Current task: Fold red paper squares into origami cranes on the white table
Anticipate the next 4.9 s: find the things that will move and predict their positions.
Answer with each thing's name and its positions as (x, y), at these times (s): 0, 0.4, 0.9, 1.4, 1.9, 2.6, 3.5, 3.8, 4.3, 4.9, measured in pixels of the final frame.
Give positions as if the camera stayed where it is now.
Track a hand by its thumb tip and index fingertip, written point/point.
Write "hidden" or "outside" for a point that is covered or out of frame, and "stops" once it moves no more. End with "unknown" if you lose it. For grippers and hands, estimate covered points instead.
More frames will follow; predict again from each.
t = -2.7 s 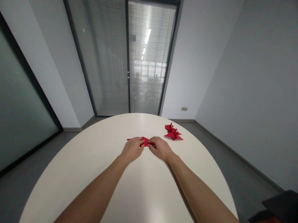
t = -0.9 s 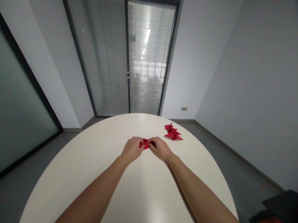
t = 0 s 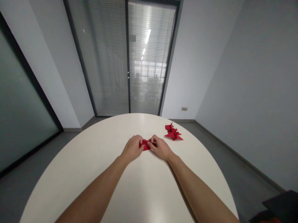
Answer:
left hand: (141, 144)/(141, 145) (142, 145)/(143, 143) (141, 145)/(145, 146) (140, 144)/(144, 142) (138, 140)/(141, 139) (142, 142)/(145, 141) (139, 139)/(136, 144) (143, 143)/(144, 142) (145, 146)/(146, 145) (145, 145)/(145, 146)

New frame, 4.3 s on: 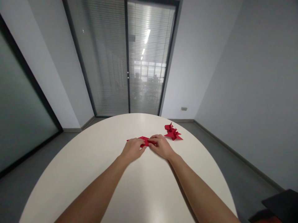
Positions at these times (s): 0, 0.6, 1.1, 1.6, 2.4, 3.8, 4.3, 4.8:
right hand: (150, 144)/(148, 141) (150, 143)/(149, 146) (153, 143)/(148, 143) (153, 143)/(148, 141) (152, 143)/(148, 143) (149, 147)/(145, 147) stops

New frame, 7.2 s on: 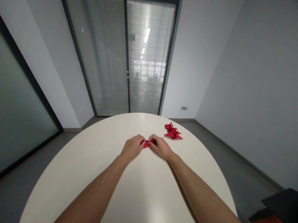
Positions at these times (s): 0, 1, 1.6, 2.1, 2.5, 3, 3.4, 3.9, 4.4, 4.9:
left hand: (144, 142)/(144, 143) (143, 143)/(143, 142) (142, 147)/(145, 146) (142, 143)/(144, 145) (146, 146)/(147, 144) (148, 149)/(148, 141) (145, 146)/(146, 140) (143, 144)/(144, 139) (144, 144)/(145, 142) (145, 147)/(148, 144)

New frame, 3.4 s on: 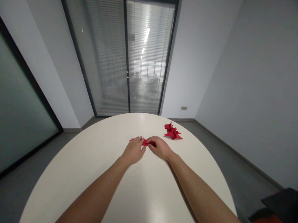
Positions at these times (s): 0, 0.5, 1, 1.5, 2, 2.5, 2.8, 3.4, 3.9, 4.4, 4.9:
partly folded red origami paper: (145, 142) (144, 143) (144, 143) (146, 145) (146, 144) (146, 145) (146, 146) stops
left hand: (145, 146)/(146, 140) (143, 145)/(144, 139) (144, 144)/(145, 143) (145, 147)/(148, 144) (142, 144)/(145, 145) (142, 143)/(144, 145) (142, 144)/(144, 145) (142, 144)/(145, 145) stops

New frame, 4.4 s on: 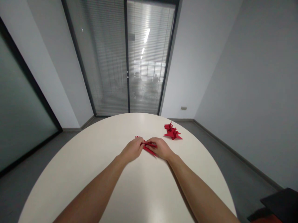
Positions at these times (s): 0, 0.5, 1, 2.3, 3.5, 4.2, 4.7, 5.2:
partly folded red origami paper: (147, 147) (147, 147) (146, 147) (146, 147) (145, 147) (145, 147) (146, 143) (146, 141)
left hand: (143, 144)/(145, 146) (144, 145)/(145, 147) (143, 144)/(143, 147) (143, 146)/(149, 136) (143, 145)/(146, 140) (143, 143)/(144, 145) (141, 144)/(146, 140) (142, 142)/(144, 142)
right hand: (147, 147)/(145, 145) (148, 145)/(146, 146) (148, 144)/(145, 143) (149, 144)/(146, 143) (148, 146)/(145, 142) (148, 145)/(146, 144) (149, 140)/(147, 140) (149, 143)/(145, 141)

